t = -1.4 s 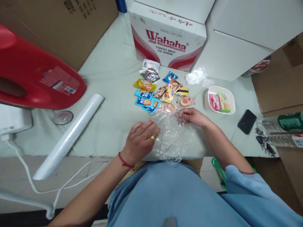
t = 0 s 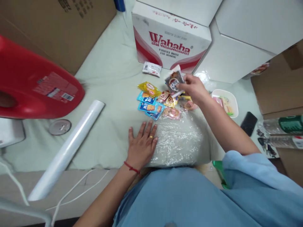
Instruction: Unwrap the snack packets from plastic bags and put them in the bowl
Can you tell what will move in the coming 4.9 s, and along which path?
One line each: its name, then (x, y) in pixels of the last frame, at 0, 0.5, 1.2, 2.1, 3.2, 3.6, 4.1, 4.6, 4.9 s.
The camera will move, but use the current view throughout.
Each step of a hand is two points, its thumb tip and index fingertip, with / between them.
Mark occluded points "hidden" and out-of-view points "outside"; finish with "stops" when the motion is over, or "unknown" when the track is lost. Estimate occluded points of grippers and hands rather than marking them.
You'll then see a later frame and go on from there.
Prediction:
clear plastic wrap sheet: (176, 140) (176, 140) (176, 140) (173, 130) (183, 142) (185, 140) (171, 137) (170, 131) (172, 130)
dark brown and white snack packet: (174, 81) (174, 135) (175, 136) (174, 135) (174, 135) (176, 137) (174, 135) stops
left hand: (155, 138)/(158, 124) (156, 150)/(155, 135) (144, 153)/(155, 140) (141, 125)/(137, 120) (152, 136)/(163, 130) (160, 142)/(181, 133) (147, 146)/(154, 141) (142, 132)/(140, 130) (140, 144)/(147, 133)
right hand: (174, 88)/(177, 87) (176, 145)/(175, 132) (184, 148)/(179, 139) (201, 119)/(199, 114) (177, 125)/(171, 124) (163, 119)/(162, 119) (184, 148)/(175, 129) (183, 124)/(183, 121) (178, 113)/(177, 103)

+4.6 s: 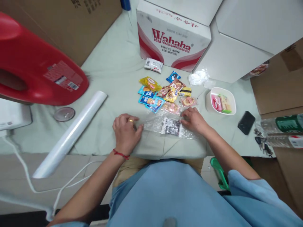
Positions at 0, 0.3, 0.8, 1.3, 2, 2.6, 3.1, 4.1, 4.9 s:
clear plastic wrap sheet: (168, 125) (170, 124) (170, 122) (171, 124) (182, 127) (165, 120) (167, 126) (182, 117) (221, 92)
dark brown and white snack packet: (171, 127) (171, 127) (169, 123) (170, 124) (176, 125) (166, 119) (167, 126) (183, 117) (221, 92)
left hand: (140, 123)/(139, 121) (138, 132)/(145, 122) (161, 130)/(167, 128) (153, 121)/(148, 118) (173, 139)/(178, 129) (151, 149)/(160, 142) (143, 138)/(146, 136) (172, 128)/(172, 125) (146, 131)/(147, 130)
right hand: (181, 119)/(181, 116) (177, 108)/(176, 98) (173, 129)/(164, 125) (170, 137)/(162, 130) (192, 130)/(193, 124) (151, 135)/(157, 128) (170, 128)/(169, 129) (183, 127)/(181, 121) (226, 99)/(222, 97)

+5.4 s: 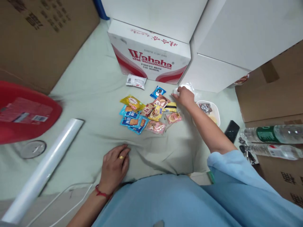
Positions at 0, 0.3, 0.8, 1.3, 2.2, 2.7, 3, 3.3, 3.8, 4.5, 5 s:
clear plastic wrap sheet: (177, 92) (186, 95) (173, 136) (166, 136) (168, 145) (164, 148) (163, 148) (161, 146) (164, 149) (160, 147) (161, 145)
left hand: (126, 156)/(131, 151) (126, 159)/(129, 154) (171, 144)/(171, 140) (159, 134)/(156, 135) (162, 141)/(163, 142) (161, 141)/(158, 145) (158, 138)/(157, 142) (153, 135)/(153, 140) (159, 143)/(156, 132) (146, 134)/(147, 141) (146, 135)/(147, 140)
right hand: (175, 94)/(177, 93) (185, 95)/(185, 97) (176, 135)/(176, 135) (179, 135)/(179, 136) (177, 137)/(174, 134) (171, 145)/(170, 138) (174, 140)/(171, 137) (174, 141)/(171, 140) (174, 147)/(171, 141) (174, 143)/(173, 141) (173, 135)/(173, 135)

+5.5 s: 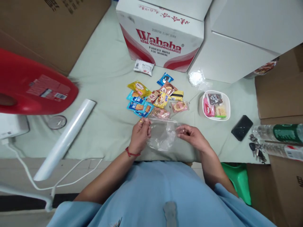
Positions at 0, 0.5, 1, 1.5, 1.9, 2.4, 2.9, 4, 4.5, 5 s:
clear plastic wrap sheet: (162, 135) (172, 131) (166, 123) (157, 133) (162, 133) (156, 138) (156, 138) (156, 138) (156, 138) (157, 134)
white and dark red snack packet: (144, 67) (144, 67) (144, 67) (144, 67) (144, 67) (144, 67) (144, 67) (186, 130) (155, 132) (156, 131)
white square bowl: (216, 106) (216, 106) (216, 106) (216, 106) (216, 106) (219, 100) (219, 96) stops
left hand: (150, 117)/(150, 125) (155, 136)/(152, 131) (154, 123)/(148, 125) (135, 124)/(130, 126) (145, 131)/(147, 127) (143, 137)/(146, 128) (143, 139)/(146, 127) (140, 145)/(142, 129) (133, 151)/(140, 138) (131, 141)/(136, 140)
right hand: (178, 135)/(176, 128) (195, 122)/(192, 123) (186, 120)/(183, 115) (184, 118)/(185, 120) (180, 121)/(181, 123) (213, 115)/(211, 110) (174, 81)/(174, 76) (189, 137)/(186, 130) (161, 145)/(159, 130) (176, 145)/(174, 146)

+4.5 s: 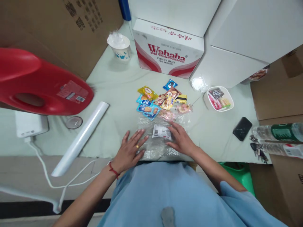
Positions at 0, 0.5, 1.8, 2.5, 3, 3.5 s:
clear plastic wrap sheet: (161, 140) (163, 134) (167, 130) (168, 131) (157, 127) (164, 131)
white and dark red snack packet: (162, 132) (162, 131) (162, 131) (162, 131) (155, 127) (164, 130)
left hand: (142, 150)/(149, 137) (141, 140)/(145, 139) (145, 120)/(147, 119) (152, 122)/(146, 114) (146, 121)/(146, 120) (161, 133)/(166, 127)
right hand: (168, 143)/(166, 129) (183, 143)/(180, 144) (163, 113)/(162, 114) (155, 111)/(155, 111) (158, 136)/(152, 129) (168, 137)/(163, 134)

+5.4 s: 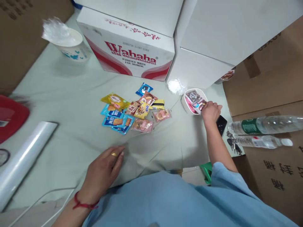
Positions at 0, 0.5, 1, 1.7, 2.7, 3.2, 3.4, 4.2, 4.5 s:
white paper cup with blue print: (71, 46) (68, 44) (76, 57) (145, 137) (149, 145) (160, 145) (174, 145) (241, 64) hidden
crumpled wad of whitish plastic: (57, 32) (57, 32) (57, 32) (143, 136) (195, 78) (184, 84) stops
left hand: (122, 154)/(126, 150) (79, 57)/(77, 55) (84, 68)/(82, 69) (142, 150)/(147, 144) (141, 159)/(146, 155) (150, 158)/(154, 160) (164, 158)/(170, 157) (135, 158)/(140, 153) (133, 153)/(134, 160)
right hand: (208, 104)/(207, 104) (209, 124)/(211, 115) (206, 125)/(209, 118) (150, 133)/(145, 130) (192, 80)/(196, 78) (189, 108)/(189, 95) (186, 157)/(180, 152) (244, 71)/(248, 71) (224, 104)/(222, 104)

